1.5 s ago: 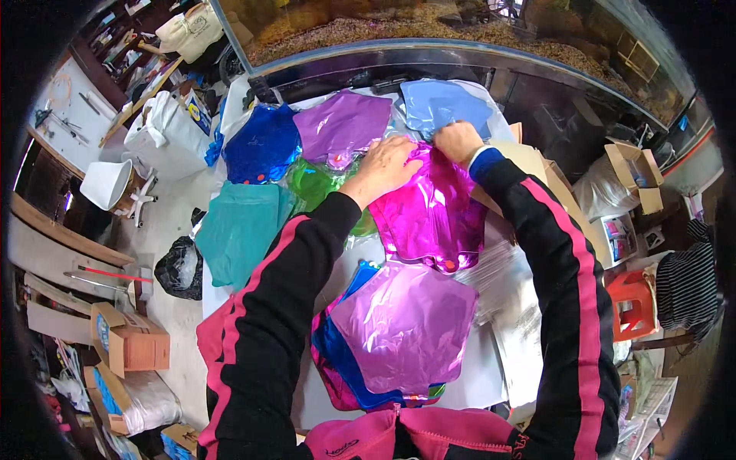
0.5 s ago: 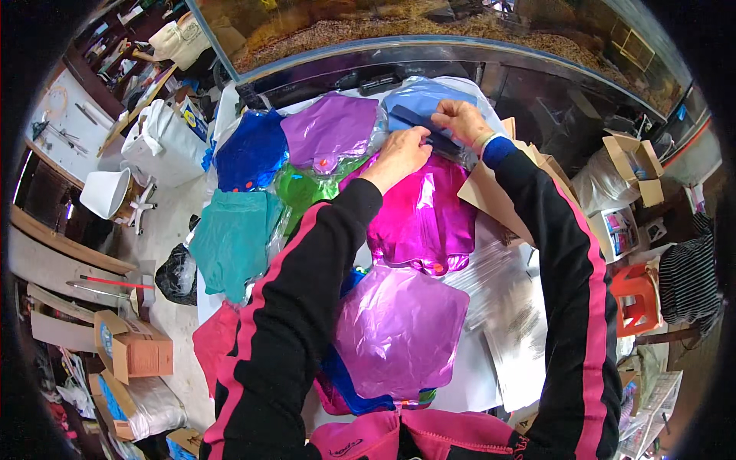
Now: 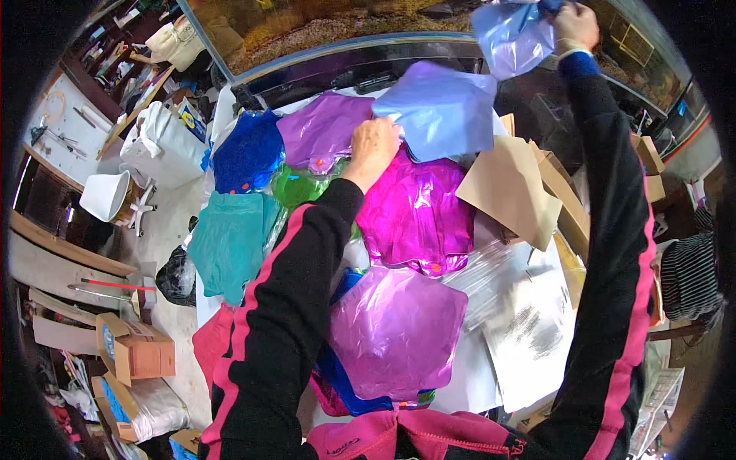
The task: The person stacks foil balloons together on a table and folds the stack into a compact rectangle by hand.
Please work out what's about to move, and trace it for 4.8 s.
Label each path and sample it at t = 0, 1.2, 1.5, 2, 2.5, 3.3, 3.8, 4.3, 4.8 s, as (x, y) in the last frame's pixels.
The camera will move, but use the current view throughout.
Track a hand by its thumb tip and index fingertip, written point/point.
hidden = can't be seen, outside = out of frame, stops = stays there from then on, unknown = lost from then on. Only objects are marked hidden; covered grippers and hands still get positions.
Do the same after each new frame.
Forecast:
light blue foil balloon: (513, 37) (388, 144) (385, 307) (387, 342) (386, 347) (386, 347) (386, 347) (382, 350) (382, 354)
left hand: (394, 128)/(383, 133) (362, 146)/(368, 122) (333, 323)/(354, 298) (341, 361)/(368, 347) (330, 414)/(341, 403) (352, 419)/(359, 409) (358, 420)/(366, 410) (359, 419)/(366, 409) (365, 421)/(369, 411)
right hand: (557, 0)/(563, 2) (413, 180)/(418, 129) (449, 339)/(428, 326) (439, 379)/(419, 365) unknown

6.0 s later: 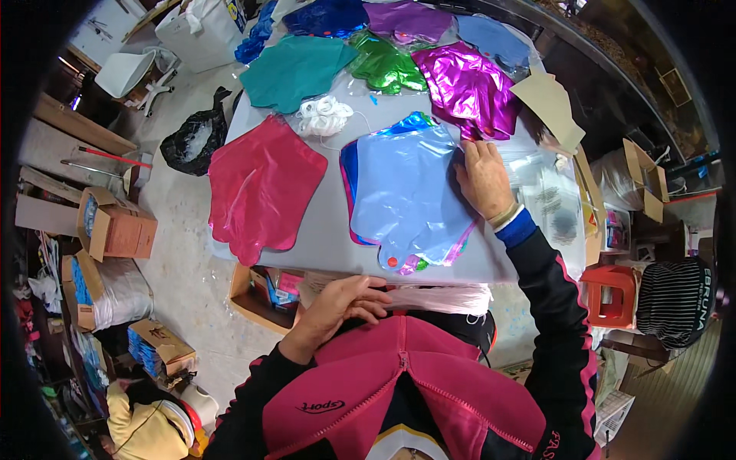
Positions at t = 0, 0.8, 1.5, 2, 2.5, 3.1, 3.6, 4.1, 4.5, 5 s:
light blue foil balloon: (408, 195) (414, 219) (427, 244) (404, 243) (410, 245) (414, 240) (409, 249) (411, 245) (413, 237) (411, 244)
stack of multicolored foil balloons: (406, 195) (414, 222) (424, 244) (402, 243) (411, 245) (414, 240) (409, 249) (410, 245) (413, 237) (411, 244)
left hand: (363, 274)/(382, 283) (394, 270)/(416, 291) (406, 293)/(419, 307) (363, 280)/(382, 302) (384, 281)/(396, 302) (396, 277)/(404, 294) (395, 274)/(405, 293) (401, 274)/(410, 294) (400, 279)/(403, 292) (398, 270)/(404, 288)
right hand: (461, 166)/(464, 143) (429, 150)/(419, 137) (417, 173)/(403, 161) (462, 180)/(434, 153) (460, 182)/(433, 166) (415, 185)/(404, 170) (405, 188)/(386, 176) (406, 183)/(384, 174) (422, 173)/(409, 155) (398, 182)/(390, 168)

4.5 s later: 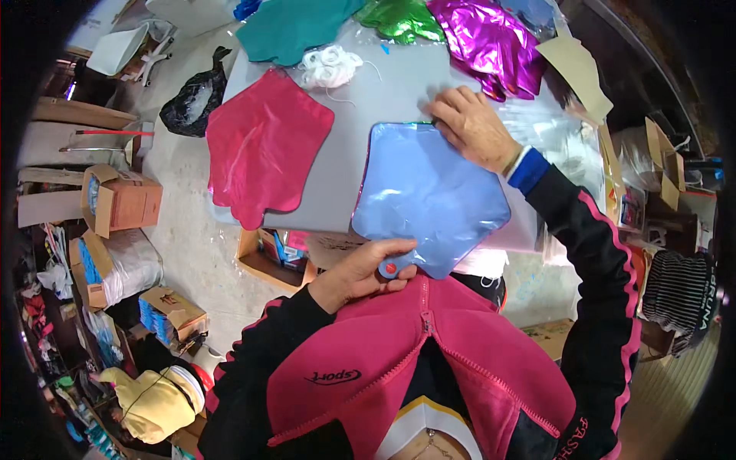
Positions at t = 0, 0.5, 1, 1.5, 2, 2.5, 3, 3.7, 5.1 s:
light blue foil balloon: (428, 195) (426, 202) (424, 203) (410, 211) (417, 207) (412, 201) stops
stack of multicolored foil balloons: (428, 195) (426, 202) (424, 203) (410, 211) (417, 207) (412, 201) stops
left hand: (413, 239)/(416, 253) (411, 230)/(417, 249) (411, 230)/(415, 252) (390, 234)/(405, 253) (388, 232)/(395, 254) (383, 238)/(386, 260) (384, 238)/(386, 260) (383, 231)/(392, 256) (382, 224)/(393, 251)
right hand: (438, 127)/(424, 107) (412, 135)/(404, 120) (394, 127)/(390, 120) (408, 169)/(396, 145) (423, 172)/(402, 128) (478, 158)/(453, 124) (476, 144)/(459, 124) (475, 139)/(460, 125) (418, 168)/(402, 120)

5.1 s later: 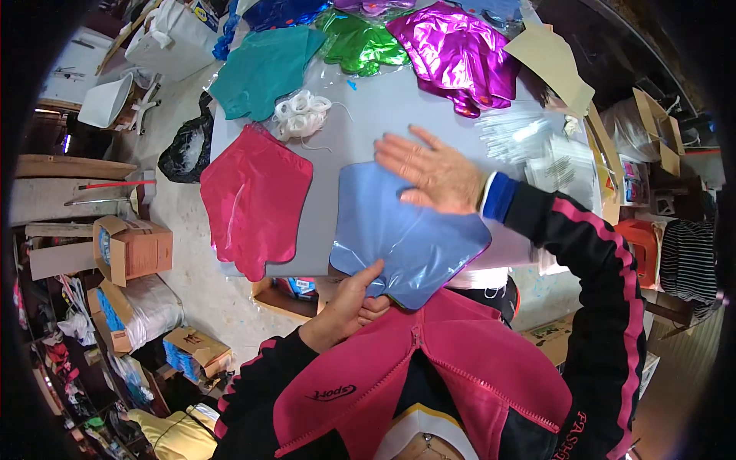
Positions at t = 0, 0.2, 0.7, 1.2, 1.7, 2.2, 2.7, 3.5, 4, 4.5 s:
light blue foil balloon: (405, 232) (403, 226) (403, 216) (401, 236) (403, 241) (404, 243) (401, 242) (404, 241) (402, 223) (399, 205)
stack of multicolored foil balloons: (405, 232) (403, 226) (403, 216) (401, 236) (403, 241) (404, 243) (401, 242) (404, 241) (402, 223) (399, 205)
left hand: (378, 259)/(391, 283) (370, 250)/(370, 286) (359, 230)/(342, 269) (372, 275)/(371, 295) (376, 299)/(373, 313) (377, 301)/(376, 313) (380, 297)/(376, 308) (378, 288)/(367, 304) (358, 263)/(339, 284) (346, 239)/(332, 250)
right hand: (405, 199)/(381, 155) (439, 162)/(418, 121) (483, 253)/(461, 229) (462, 275)/(445, 257) (429, 195)/(423, 168) (410, 173)/(406, 169) (404, 172)/(396, 167) (395, 195)/(371, 160) (510, 230)/(476, 190) (449, 251)/(440, 237)

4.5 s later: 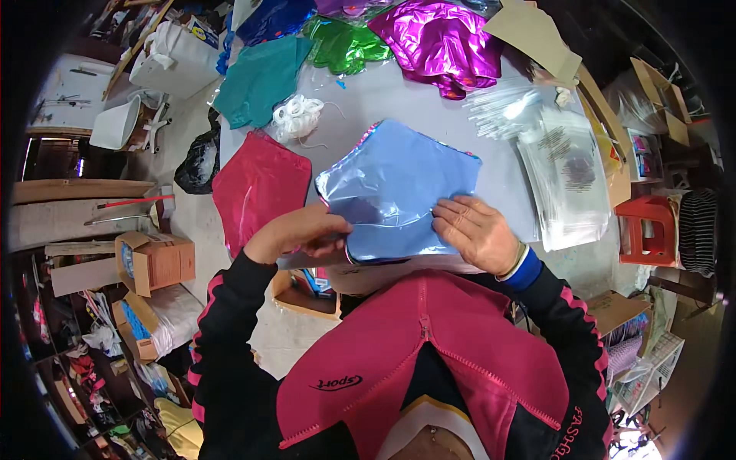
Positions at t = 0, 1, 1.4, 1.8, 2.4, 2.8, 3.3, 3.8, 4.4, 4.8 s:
light blue foil balloon: (398, 192) (400, 187) (398, 190) (402, 189) (405, 190) (404, 191) (394, 191) (398, 182) (382, 167) (376, 164)
left hand: (350, 228)/(337, 240) (409, 244)/(420, 220) (418, 249)/(426, 216) (426, 240)/(428, 219) (431, 250)/(438, 220) (431, 248)/(439, 218) (426, 249)/(432, 216) (415, 246)/(419, 216) (364, 232)/(359, 231) (363, 226)/(358, 230)
right hand: (451, 233)/(440, 220) (478, 178)/(455, 142) (452, 141)/(438, 131) (430, 123)/(419, 117) (416, 125)/(412, 114) (401, 134)/(380, 123) (437, 138)/(402, 119) (468, 207)/(452, 191) (459, 187)/(465, 178) (456, 178)/(464, 173)

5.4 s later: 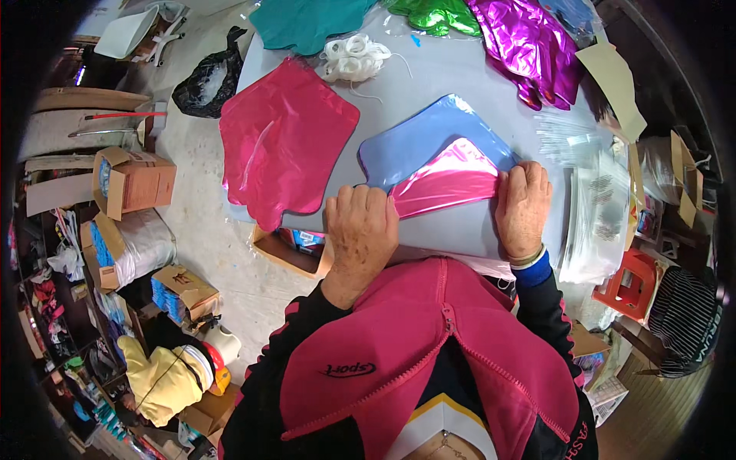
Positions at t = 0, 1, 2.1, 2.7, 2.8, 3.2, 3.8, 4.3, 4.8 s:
light blue foil balloon: (423, 140) (424, 138) (438, 126) (426, 145) (432, 150) (435, 151) (402, 157) (380, 175) (520, 203)
stack of multicolored foil balloons: (437, 163) (439, 163) (450, 160) (455, 177) (452, 180) (451, 182) (445, 192) (442, 191) (439, 194)
left hand: (389, 199)/(380, 206) (401, 206)/(399, 186) (446, 211)/(445, 164) (452, 221)/(459, 178) (452, 227)/(463, 185) (451, 226)/(463, 186) (450, 221)/(457, 184) (436, 215)/(435, 191) (408, 189)/(425, 157)
right hand: (500, 175)/(510, 175) (497, 174)/(508, 173) (421, 237)/(429, 178) (461, 133)/(462, 92) (462, 138)/(458, 104) (468, 148)/(461, 122) (474, 184)/(475, 156) (470, 203)/(466, 181) (472, 203)/(465, 184)

